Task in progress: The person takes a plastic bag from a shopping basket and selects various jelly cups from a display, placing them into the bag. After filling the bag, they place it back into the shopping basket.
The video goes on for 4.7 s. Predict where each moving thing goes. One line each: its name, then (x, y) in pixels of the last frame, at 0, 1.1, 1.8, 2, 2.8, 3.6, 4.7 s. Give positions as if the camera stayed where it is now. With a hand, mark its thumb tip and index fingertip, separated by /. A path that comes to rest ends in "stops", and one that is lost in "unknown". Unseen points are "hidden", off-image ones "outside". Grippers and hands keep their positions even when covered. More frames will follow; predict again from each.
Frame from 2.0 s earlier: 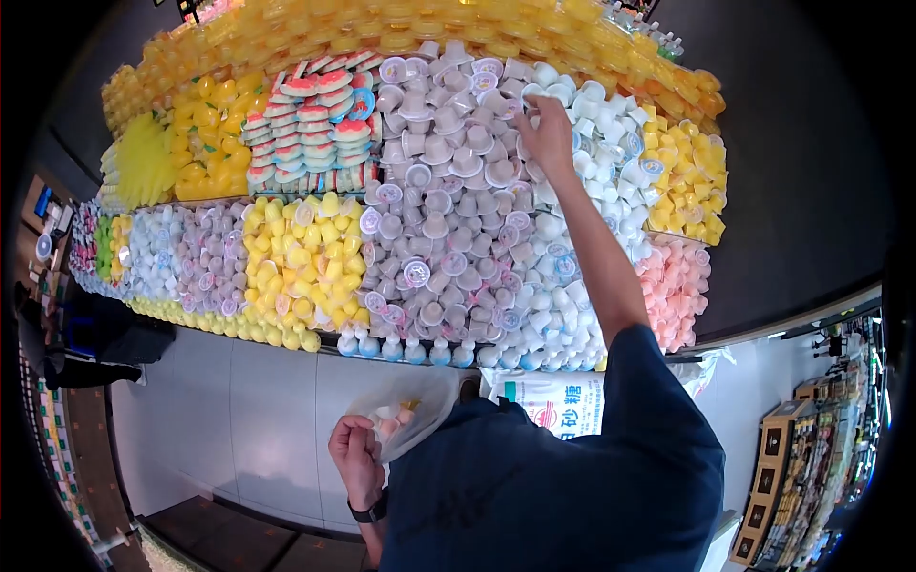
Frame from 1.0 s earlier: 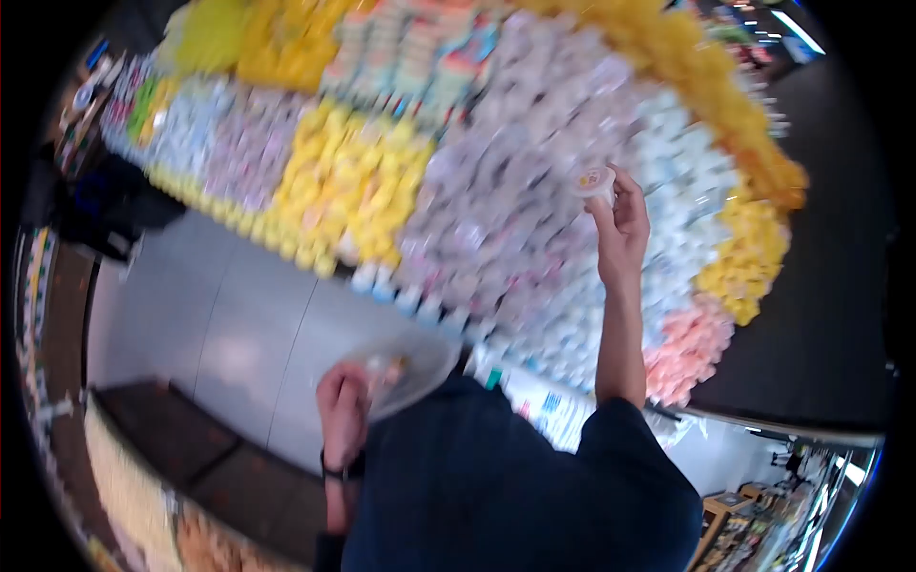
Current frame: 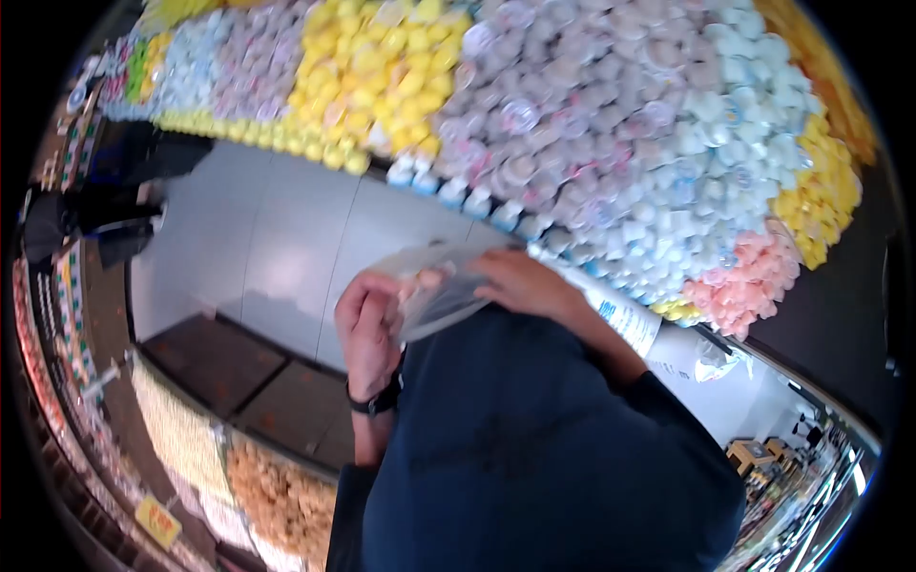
clear plastic bag: (437, 289) (474, 285) (517, 296) (515, 305) (484, 293) (403, 301) (400, 288)
left hand: (383, 287)/(388, 293) (409, 264)/(417, 273) (441, 299)/(448, 302) (443, 315)/(449, 316) (413, 302)/(421, 305) (352, 303)/(359, 308) (342, 286)/(349, 293)
right hand: (481, 293)/(470, 269) (711, 116)/(706, 98) unknown

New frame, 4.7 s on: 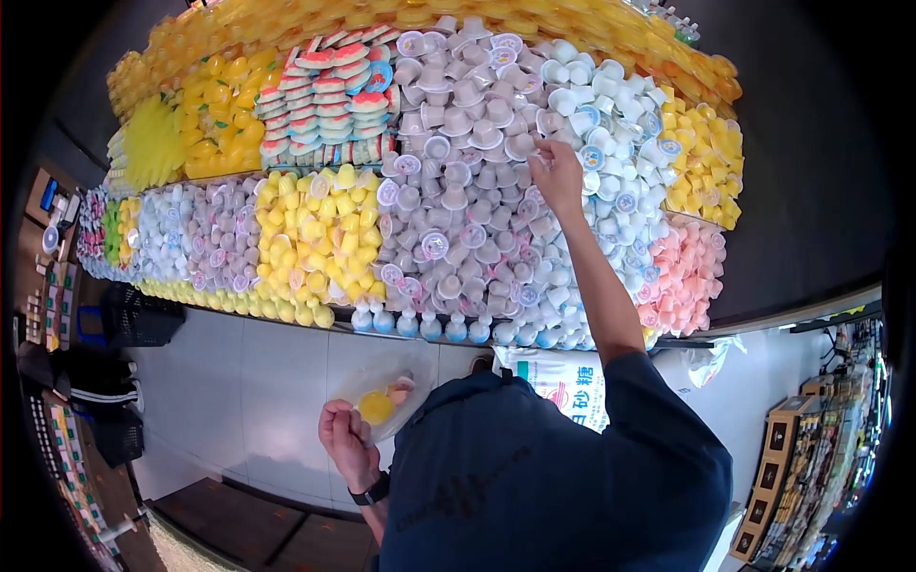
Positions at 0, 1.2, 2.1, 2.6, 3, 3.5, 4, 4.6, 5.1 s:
small purple jelly cup: hidden hidden (461, 198) (471, 190) (465, 255) (391, 396) hidden hidden hidden
left hand: (339, 407)/(346, 411) (357, 404)/(364, 402) (344, 417)/(350, 416) (341, 415)/(348, 415) (343, 410)/(350, 409) (350, 412)/(356, 409) stops
right hand: (533, 159)/(540, 145) (436, 349)/(425, 337) (455, 203)/(464, 188) (462, 193)/(473, 174) (475, 248)/(468, 237) (408, 399)/(396, 387) (430, 387)/(414, 372) (452, 192)/(465, 179) (459, 194)/(471, 175)

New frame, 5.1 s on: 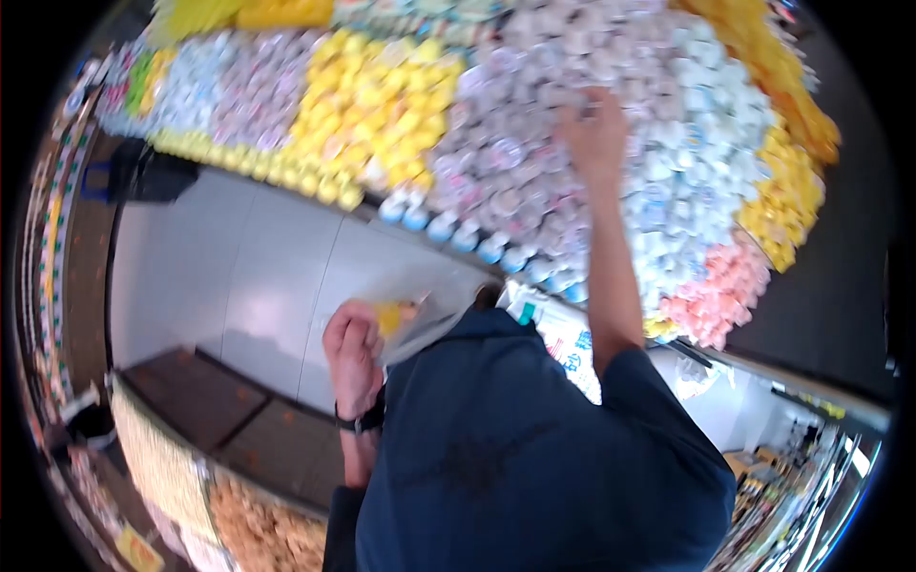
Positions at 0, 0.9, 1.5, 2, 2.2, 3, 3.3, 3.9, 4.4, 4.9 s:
clear plastic bag: (415, 313) (419, 312) (453, 314) (461, 319) (458, 320) (452, 311) (446, 307) (460, 300) (459, 309) (468, 314)
large yellow jelly cup: (386, 317) (412, 312) (441, 314) (449, 321) (448, 321) (436, 308) (433, 311) (443, 300) (444, 313) (456, 315)
small white jelly cup: hidden hidden hidden (712, 196) (714, 197) (447, 294) (433, 295) hidden hidden hidden
left hand: (364, 312)/(371, 316) (371, 310)/(379, 317) (392, 307)/(398, 313) (404, 306)/(409, 314) (404, 305)/(410, 312) (412, 300)/(423, 306) (403, 301)/(414, 305) (399, 298)/(406, 306) (405, 300)/(410, 309) (413, 303)/(420, 313)
right hand: (563, 109)/(582, 95) (460, 322)/(451, 308) (629, 232)/(636, 221) (705, 201)/(720, 193) (710, 204)/(725, 197) (459, 306)/(451, 285) (456, 306)/(442, 298) (538, 272)/(532, 251) (717, 219)/(727, 221) (725, 210)/(734, 216)

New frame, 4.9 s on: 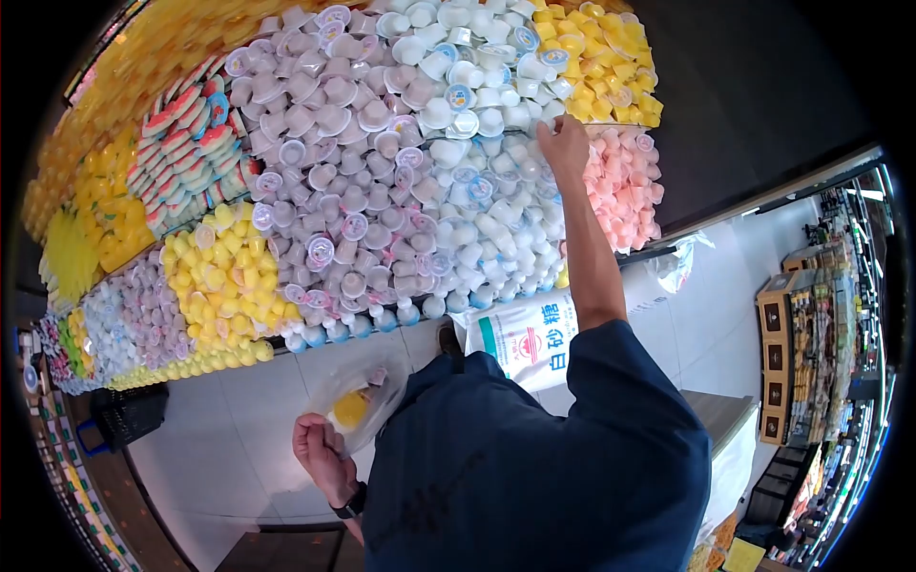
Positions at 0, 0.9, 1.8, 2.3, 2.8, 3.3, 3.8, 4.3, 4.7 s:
clear plastic bag: (358, 402) (319, 435) (282, 470) (255, 462) (205, 461) (176, 454) (154, 436) (139, 440) (146, 441)
large yellow jelly cup: (349, 409) (309, 441) (274, 478) (247, 473) (204, 470) (171, 460) (151, 443) (135, 445) (144, 446)
small yellow jelly cup: hidden hidden hidden hidden hidden hidden (202, 233) (152, 440) hidden
left hand: (314, 420)/(320, 425) (296, 450)/(299, 449) (266, 499)/(266, 497) (236, 497)/(237, 495) (195, 484)/(195, 486) (164, 466)/(163, 469) (140, 453)/(140, 456) (132, 449)/(131, 451) (135, 455)/(135, 458)
right hand: (540, 128)/(556, 125) (342, 425)/(337, 418) (312, 446)/(312, 450) (287, 432)/(283, 430) (223, 409)/(218, 400) (186, 319)/(178, 298) (209, 242)/(200, 224) (157, 442)/(151, 433) (156, 412)/(157, 406)

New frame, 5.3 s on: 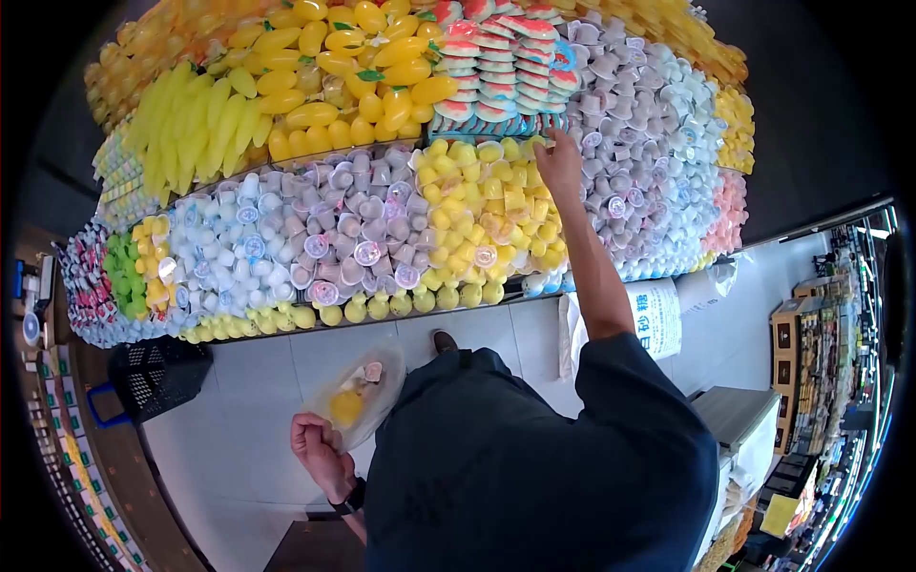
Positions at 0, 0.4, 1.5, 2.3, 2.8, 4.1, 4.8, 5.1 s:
clear plastic bag: (358, 396) (367, 390) (354, 406) (354, 395) (345, 405) (359, 406) (343, 411) (348, 413)
large yellow jelly cup: (345, 408) (347, 402) (336, 414) (350, 398) (341, 412) (348, 419) (330, 416) (328, 421)
red, white and blue jelly pack: hidden hidden hidden hidden hidden (542, 13) (345, 387) (350, 381)
right hand: (538, 144)/(546, 133) (550, 152)/(557, 140) (402, 403)/(392, 396) (398, 386)/(394, 383) (393, 385)/(395, 376) (545, 23)/(555, 20) (375, 397)/(363, 395) (386, 393)/(380, 393)

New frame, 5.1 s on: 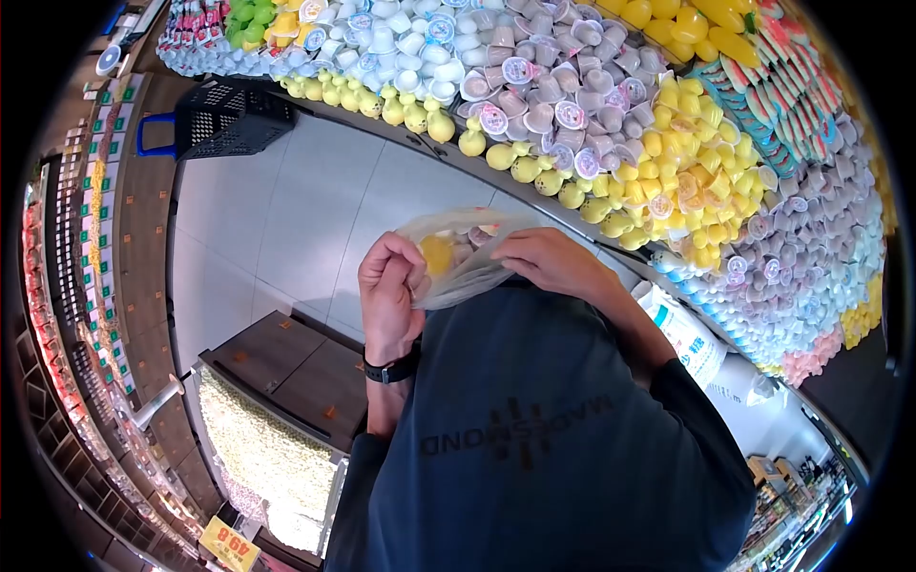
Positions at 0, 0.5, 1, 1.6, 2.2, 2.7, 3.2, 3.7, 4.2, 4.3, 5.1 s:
clear plastic bag: (458, 259) (471, 251) (475, 249) (483, 261) (472, 252) (449, 257) (454, 260) (480, 249) (482, 247) (469, 247) (404, 220)
large yellow jelly cup: (435, 256) (450, 254) (453, 255) (460, 265) (451, 251) (431, 265) (422, 266) (461, 247) (446, 266) (440, 265) hidden
red, white and blue jelly pack: (484, 226) (511, 223) (514, 226) (520, 234) (497, 232) (476, 230) (472, 231) (508, 217) (505, 233) (499, 227) (439, 194)
red, white and blue jelly pack: hidden hidden hidden hidden (473, 232) (430, 245) (424, 247) (474, 222) (461, 245) (455, 243) (409, 229)
left hand: (409, 250)/(411, 259) (410, 255)/(407, 264) (410, 255)/(408, 260) (420, 255)/(419, 265) (425, 246)/(429, 256) (402, 254)/(404, 262) (395, 261)/(394, 271) (408, 260)/(411, 267) (412, 245)/(410, 256) (405, 247)/(404, 257) (331, 251)/(334, 260)
right hand: (508, 264)/(501, 259) (661, 158)/(656, 144) unknown

